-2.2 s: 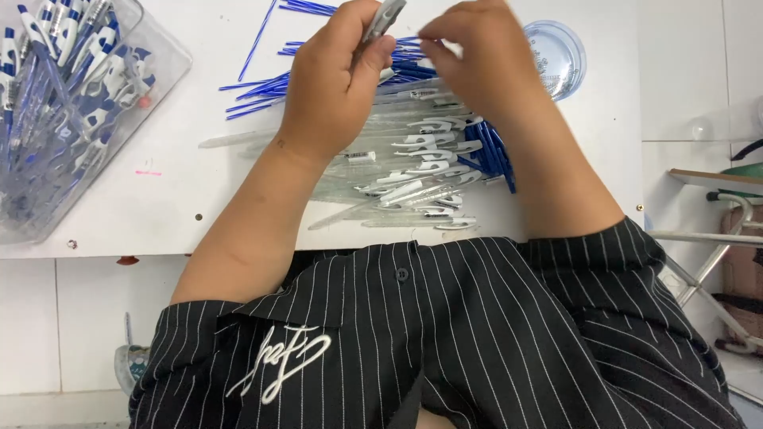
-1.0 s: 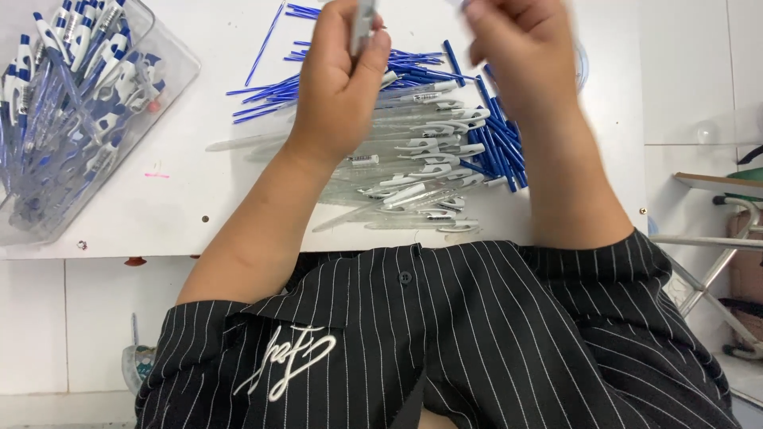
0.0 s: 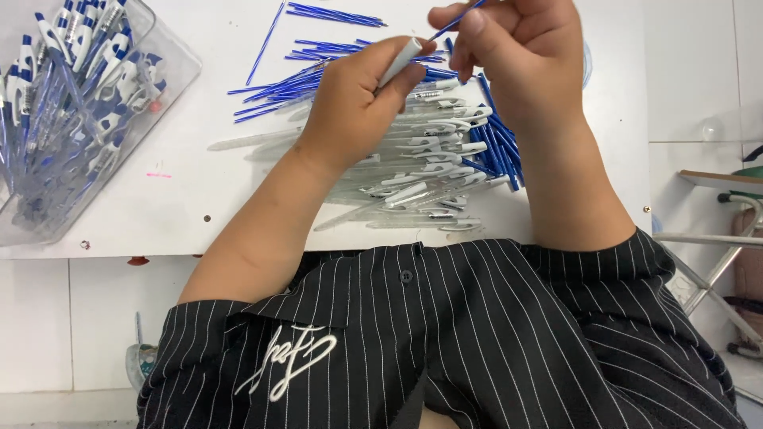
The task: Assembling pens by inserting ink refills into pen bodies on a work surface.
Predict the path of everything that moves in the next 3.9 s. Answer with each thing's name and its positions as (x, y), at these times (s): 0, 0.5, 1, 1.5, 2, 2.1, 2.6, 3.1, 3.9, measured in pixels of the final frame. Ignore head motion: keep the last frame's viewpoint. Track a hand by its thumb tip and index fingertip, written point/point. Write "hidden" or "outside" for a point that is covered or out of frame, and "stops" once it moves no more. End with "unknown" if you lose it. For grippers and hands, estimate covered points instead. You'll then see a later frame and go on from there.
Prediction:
clear pen body with white clip: (389, 74) (380, 68) (384, 66) (385, 69) (399, 83) (396, 83) (395, 83) (402, 92) (410, 71)
dark blue pen plunger tube: hidden hidden hidden (484, 39) (449, 39) (452, 37) (457, 52) (458, 48) (458, 43)
left hand: (421, 69)/(435, 52) (414, 59)/(423, 48) (408, 57)/(380, 86) (414, 60)/(395, 85) (429, 80)/(396, 99) (425, 78)/(406, 93) (420, 81)/(392, 100) (424, 94)/(396, 107) (413, 87)/(412, 93)
right hand: (466, 14)/outside (448, 51)/(433, 28) (507, 118)/(497, 121) (479, 56)/(478, 37) (481, 29)/(479, 21) (489, 24)/(483, 20) (488, 37)/(479, 42) (438, 64)/(447, 90) (476, 22)/(466, 32)

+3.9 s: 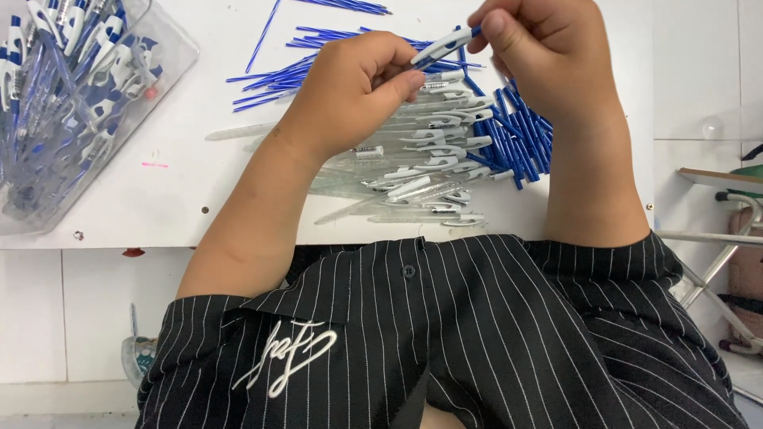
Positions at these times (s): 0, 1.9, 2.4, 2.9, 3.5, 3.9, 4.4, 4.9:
clear pen body with white clip: hidden hidden hidden (408, 34) (408, 43) (415, 51) stops
right hand: (486, 12)/(475, 22) (459, 69)/(456, 59) (454, 104)/(451, 97) (583, 26)/(590, 31) (558, 47)/(559, 50) (557, 54)/(551, 53) (584, 66)/(571, 56) (593, 47)/(587, 50)

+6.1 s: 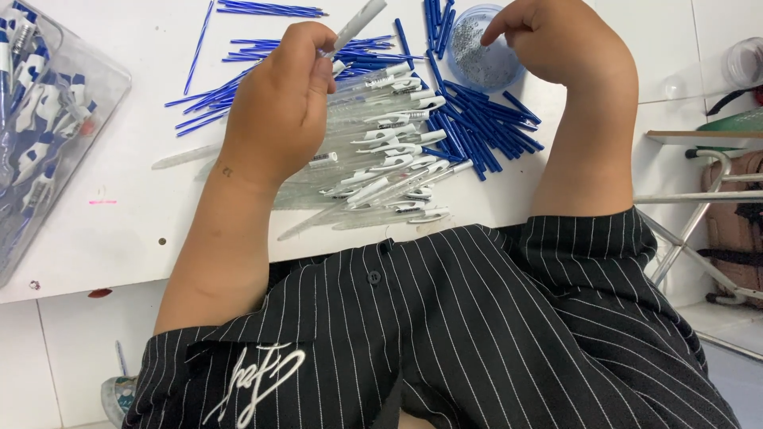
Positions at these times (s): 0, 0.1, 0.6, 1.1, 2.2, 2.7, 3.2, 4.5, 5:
clear pen body with white clip: (339, 43) (339, 44) (348, 51) (358, 52) (335, 32) (338, 42) (370, 62) (352, 53) (373, 65)
left hand: (322, 64)/(330, 48) (323, 66)/(331, 49) (332, 69)/(337, 54) (345, 75)/(350, 59) (323, 51)/(329, 32) (332, 62)/(345, 41) (358, 82)/(368, 63) (341, 73)/(356, 59) (359, 87)/(376, 71)
right hand: (526, 34)/(485, 49) (520, 30)/(486, 38) (518, 59)/(522, 52) outside (388, 48)/(390, 54) outside outside/(490, 6) (469, 43)/(471, 45) unknown

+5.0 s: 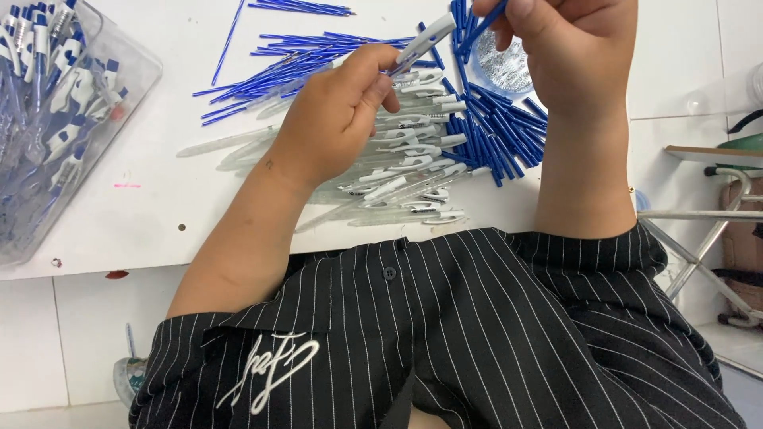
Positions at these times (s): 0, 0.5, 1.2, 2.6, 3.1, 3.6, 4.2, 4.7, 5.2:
dark blue pen plunger tube: (483, 19) (480, 11) (463, 19) (457, 15) hidden hidden hidden hidden hidden
clear pen body with white clip: hidden hidden hidden hidden hidden (397, 104) (427, 87) (371, 42) (378, 44)

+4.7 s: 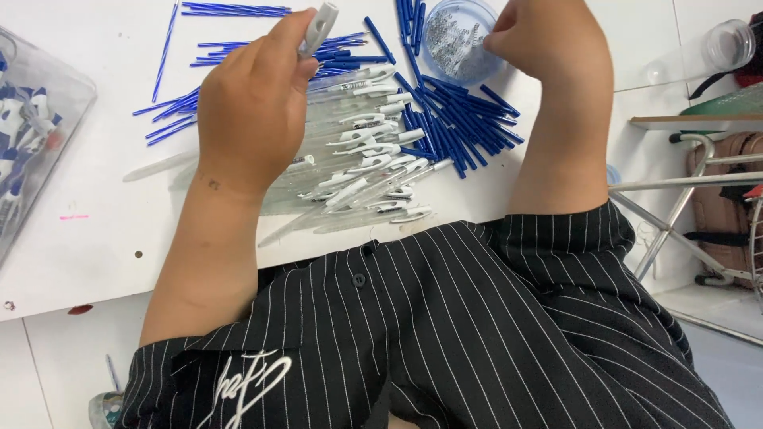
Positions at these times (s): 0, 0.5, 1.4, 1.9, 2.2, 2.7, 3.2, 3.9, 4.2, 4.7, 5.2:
clear pen body with white clip: (310, 42) (312, 44) (316, 42) (286, 24) (281, 22) (327, 51) (318, 45) (318, 44) (330, 53) (332, 52) (326, 50)
thin blue ink refill: hidden hidden hidden hidden (380, 5) outside (358, 1) hidden hidden hidden hidden
dark blue pen plunger tube: hidden hidden hidden hidden hidden hidden hidden outside (390, 1) outside outside
left hand: (303, 60)/(306, 20) (313, 63)/(326, 36) (312, 57)/(330, 26) (282, 39)/outside (281, 39)/outside (322, 62)/(341, 43) (314, 59)/(330, 29) (312, 58)/(329, 33) (325, 66)/(343, 42) (326, 67)/(346, 52) (317, 60)/(340, 69)

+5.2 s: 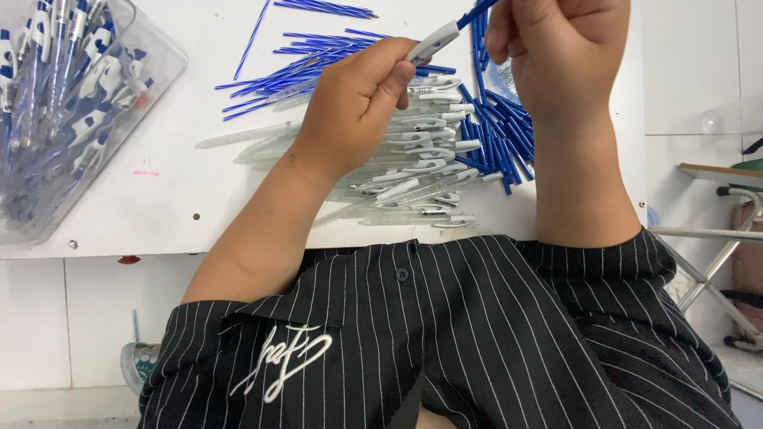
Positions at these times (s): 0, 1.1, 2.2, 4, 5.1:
clear pen body with white clip: (415, 56) (414, 77) hidden hidden hidden
left hand: (408, 64)/(422, 75) (413, 93)/(416, 106) unknown
right hand: outside (465, 17)/(469, 63) outside/(504, 13) (541, 21)/(543, 18) (566, 56)/(556, 52)

